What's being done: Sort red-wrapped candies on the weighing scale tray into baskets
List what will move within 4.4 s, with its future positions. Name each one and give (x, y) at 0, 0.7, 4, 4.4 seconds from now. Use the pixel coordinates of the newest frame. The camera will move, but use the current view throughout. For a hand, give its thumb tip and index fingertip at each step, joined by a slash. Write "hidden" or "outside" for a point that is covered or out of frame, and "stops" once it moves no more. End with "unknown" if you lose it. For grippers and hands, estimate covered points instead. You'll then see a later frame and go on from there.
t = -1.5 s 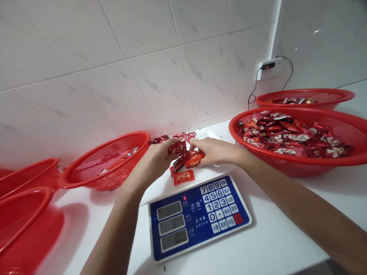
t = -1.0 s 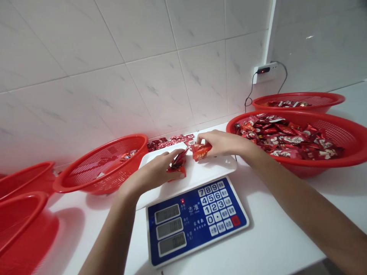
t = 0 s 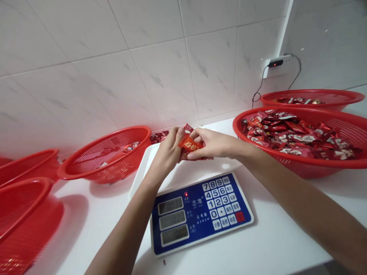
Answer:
bunch of red candy packets: (186, 137) (158, 128) hidden hidden
orange-red candy packet: (191, 145) (168, 144) hidden hidden
flat maroon candy packet: hidden hidden (234, 115) (196, 157)
dark red crinkled candy: hidden hidden (228, 96) (190, 142)
left hand: (184, 127)/(187, 136) (167, 134)/(161, 124) (148, 108)/(154, 111) (166, 128)/(166, 127)
right hand: (187, 160)/(187, 148) (200, 149)/(195, 142) (220, 111)/(224, 108) (188, 155)/(183, 146)

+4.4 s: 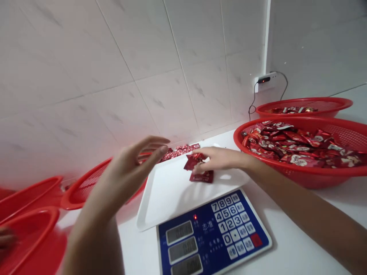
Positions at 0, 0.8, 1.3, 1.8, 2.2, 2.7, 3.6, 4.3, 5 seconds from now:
dark red crinkled candy: (194, 160) (212, 140) hidden hidden hidden hidden hidden hidden hidden
large gold and red packet: hidden hidden hidden hidden hidden (276, 130) (175, 143) (167, 166) (124, 132)
red packet with yellow lettering: hidden hidden hidden hidden hidden hidden hidden (179, 160) (172, 179)
red candy bar with white ends: hidden hidden hidden hidden hidden hidden (208, 138) (214, 130) (223, 123)
right hand: (194, 175)/(188, 165) (207, 151)/(203, 142) (318, 141)/(301, 130) (280, 143)/(269, 128) (284, 132)/(274, 132) (285, 120)/(286, 122) (189, 136)/(190, 133) (202, 137)/(199, 130) (207, 127)/(206, 118)

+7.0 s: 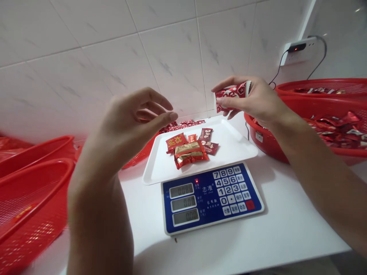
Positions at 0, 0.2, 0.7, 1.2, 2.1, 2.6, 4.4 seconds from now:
flat maroon candy packet: (210, 147) (210, 147) (210, 147) (224, 142) (235, 104) (300, 85) hidden
large gold and red packet: (190, 154) (190, 154) (190, 154) (190, 154) (190, 154) (192, 149) (174, 140)
red packet with yellow lettering: (177, 142) (177, 142) (177, 142) (177, 142) (177, 142) (190, 136) hidden
red candy bar with white ends: (232, 95) (232, 95) (217, 119) (229, 126) (260, 91) (322, 71) hidden
left hand: (178, 117)/(173, 116) (179, 118)/(175, 117) (181, 118)/(177, 119) (184, 119)/(180, 120) (185, 121)/(182, 123) (201, 153)/(196, 130) (176, 148)/(180, 142)
right hand: (214, 103)/(213, 93) (213, 104)/(212, 94) (207, 132)/(207, 130) (222, 142)/(226, 138) (236, 109)/(238, 104) (291, 91)/(291, 89) (305, 120)/(289, 120)

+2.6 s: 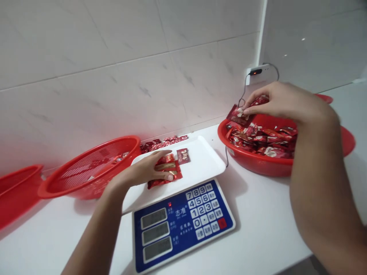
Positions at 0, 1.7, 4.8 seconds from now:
large gold and red packet: (166, 173) (149, 165) hidden
left hand: (174, 176)/(172, 151) (150, 173)/(157, 165) (119, 156)/(118, 151)
right hand: (243, 115)/(243, 114) (268, 133)/(257, 133) (182, 142)/(174, 131)

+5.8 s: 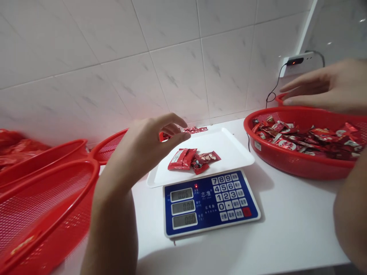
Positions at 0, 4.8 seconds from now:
left hand: (187, 135)/(187, 133) (222, 114)/(210, 97)

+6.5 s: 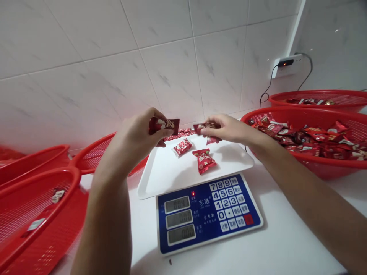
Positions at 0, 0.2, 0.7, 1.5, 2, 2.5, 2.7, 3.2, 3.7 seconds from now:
maroon candy with pale lettering: (165, 126) (162, 124) (157, 119) (169, 139) (187, 161) stops
slim dark red candy: (204, 128) (203, 135) (207, 143) stops
red candy with white markings: (213, 139) (216, 147) (232, 122) (231, 116) (228, 119) (227, 120) (227, 120) (188, 134) (190, 147)
left hand: (169, 132)/(164, 127) (165, 130)/(162, 125) (163, 125)/(159, 118) (174, 144)/(172, 141) (176, 134)/(171, 134) (180, 133)/(176, 134) (180, 133)/(176, 135) (193, 141)/(191, 134) (191, 128)/(184, 124)
right hand: (201, 132)/(204, 133) (197, 141)/(203, 142) (223, 120)/(220, 108) (228, 118)/(218, 103) (226, 120)/(215, 106) (224, 122)/(213, 107) (224, 121)/(214, 107) (192, 133)/(186, 117) (205, 121)/(202, 103)

